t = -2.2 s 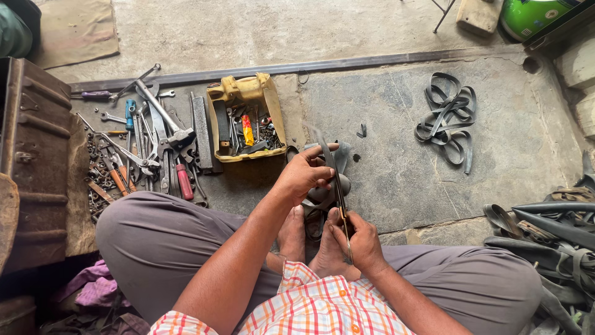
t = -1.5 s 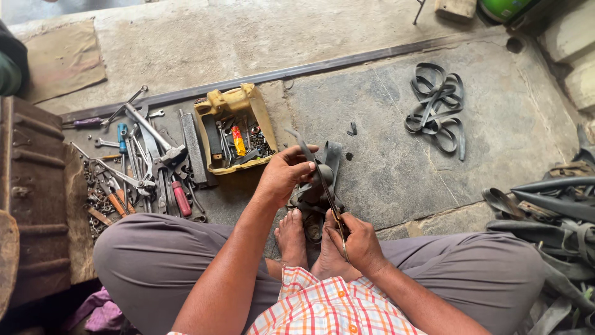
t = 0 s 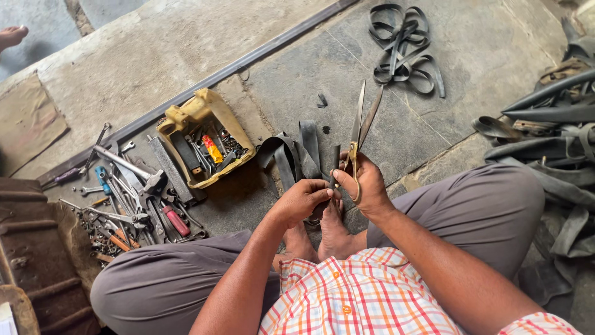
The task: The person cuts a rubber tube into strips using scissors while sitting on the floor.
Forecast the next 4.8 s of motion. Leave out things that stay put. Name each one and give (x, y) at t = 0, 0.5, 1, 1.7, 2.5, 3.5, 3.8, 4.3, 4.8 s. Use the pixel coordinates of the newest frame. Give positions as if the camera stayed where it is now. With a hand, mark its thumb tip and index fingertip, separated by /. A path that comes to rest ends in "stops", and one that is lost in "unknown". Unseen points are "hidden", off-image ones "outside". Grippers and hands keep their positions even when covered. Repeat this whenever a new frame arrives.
brass-handled scissors: (355, 141) (378, 133) (389, 130) (363, 138) (337, 163) (319, 199) stops
narrow black rubber strip: (335, 169) (343, 177) (337, 174) (334, 181) (304, 207) (297, 210) stops
left hand: (334, 192)/(340, 199) (336, 203)/(345, 193) (320, 192)/(327, 188) (332, 191)/(335, 187) (306, 163)/(305, 166) (291, 162)/(290, 163) stops
right hand: (334, 173)/(339, 158) (353, 159)/(357, 144) (361, 152)/(366, 139) (343, 167)/(343, 151) (330, 193)/(331, 182) (309, 219)/(318, 205) (310, 218)/(320, 208) (305, 221)/(314, 206) (307, 217)/(319, 211)

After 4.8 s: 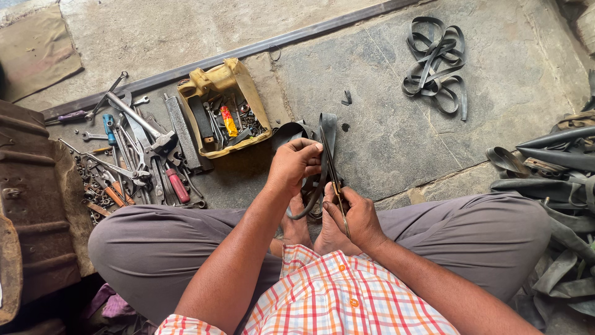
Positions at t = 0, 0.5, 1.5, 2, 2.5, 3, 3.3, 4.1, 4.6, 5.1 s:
brass-handled scissors: (336, 187) (335, 187) (350, 169) (331, 188) (328, 189) (337, 188) (380, 161) (377, 177) stops
narrow black rubber strip: (312, 199) (311, 196) (300, 196) (309, 174) (307, 178) (308, 178) (308, 177) (248, 161) (274, 170) (275, 178)
left hand: (319, 145)/(320, 148) (319, 142)/(319, 146) (319, 150)/(319, 151) (311, 151)/(311, 153) (311, 152)/(309, 158) (310, 152)/(308, 157) (299, 135)/(299, 137) (216, 110)/(217, 109) (229, 105)/(231, 106) (262, 114)/(264, 116)
right hand: (324, 205)/(336, 201) (321, 207)/(331, 191) (333, 190)/(344, 188) (321, 212)/(328, 200) (318, 213)/(329, 199) (327, 198)/(343, 197) (369, 179)/(393, 171) (342, 136)/(343, 125) (314, 186)/(313, 181) (315, 188)/(311, 181)

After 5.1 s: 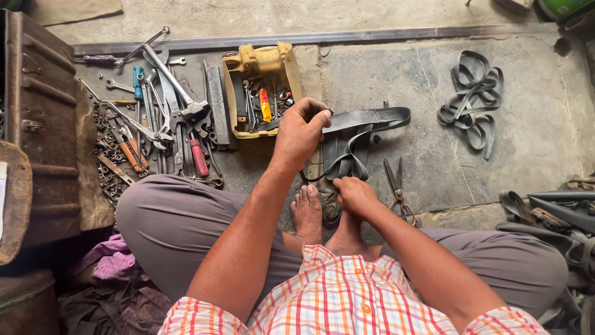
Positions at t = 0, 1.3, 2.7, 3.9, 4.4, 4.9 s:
narrow black rubber strip: (314, 178) (501, 110) outside (575, 65) stops
wide black rubber tube piece: (358, 132) (358, 132) (358, 132) (433, 122) (458, 112) (379, 162)
left hand: (327, 113)/(327, 115) (349, 176)/(340, 168) (324, 196)/(319, 182) (366, 178)/(357, 153) (399, 208)/(403, 196) (378, 149)/(390, 132)
right hand: (341, 194)/(338, 187) outside outside (509, 83)/(478, 70) (587, 49)/(560, 23) (427, 127)/(381, 140)

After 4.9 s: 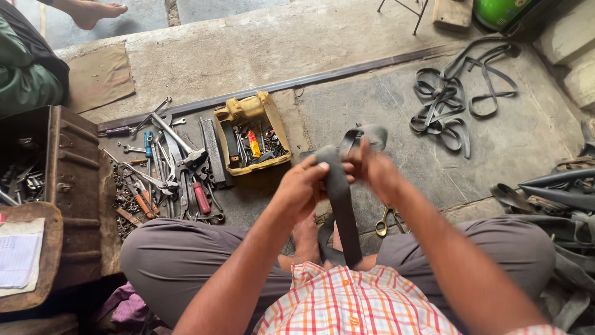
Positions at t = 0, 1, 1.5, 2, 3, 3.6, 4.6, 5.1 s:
brass-handled scissors: (388, 216) (388, 216) (388, 216) (388, 216) (390, 201) (389, 194) (386, 191) (386, 187)
wide black rubber tube piece: (337, 177) (333, 171) (356, 171) (335, 179) (327, 145) (332, 140) (338, 145) (337, 143)
left hand: (327, 166)/(338, 150) (330, 182)/(337, 171) (347, 202)/(359, 209) (335, 191)/(339, 183) (295, 154)/(291, 146) (306, 158)/(305, 154) (315, 163)/(316, 159) (318, 164)/(320, 162)
right hand: (368, 142)/(337, 158) (351, 159)/(330, 178) (360, 139)/(354, 135) (346, 157)/(335, 178) (394, 209)/(400, 201) (383, 212)/(396, 204) (384, 209)/(394, 198) (379, 203)/(394, 197)

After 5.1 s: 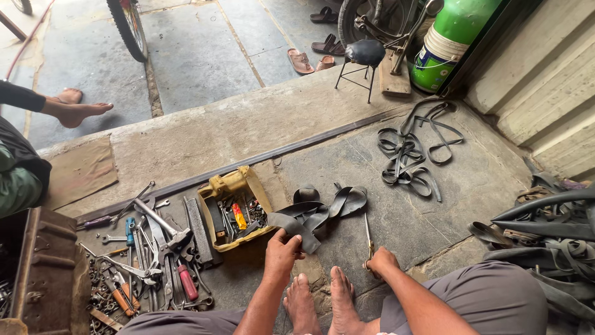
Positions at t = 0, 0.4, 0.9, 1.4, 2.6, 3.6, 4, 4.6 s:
brass-handled scissors: (370, 246) (364, 230) (332, 274) (324, 282) (314, 278) stops
wide black rubber tube piece: (313, 214) (311, 217) (307, 218) (314, 213) (302, 220) stops
left hand: (299, 236)/(300, 233) (295, 235)/(296, 230) (282, 233)/(279, 224) (295, 234)/(292, 224) (297, 243)/(297, 225) (298, 240)/(296, 222) stops
right hand: (367, 264)/(380, 255) (358, 246)/(359, 247) (335, 292)/(334, 284) (322, 295)/(324, 285) (315, 304)/(323, 295) (316, 303)/(322, 291) (316, 303)/(323, 291) (318, 300)/(326, 296)

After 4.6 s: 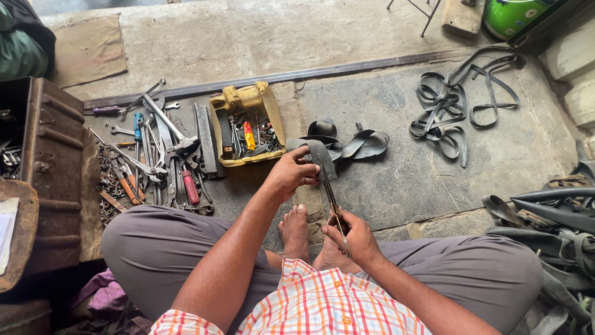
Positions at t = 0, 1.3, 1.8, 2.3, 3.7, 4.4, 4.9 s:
left hand: (318, 168)/(319, 150) (320, 174)/(323, 157) (323, 176)/(326, 158) (321, 173)/(325, 158) (325, 177)/(329, 153) (326, 176)/(329, 150) (325, 168)/(327, 137)

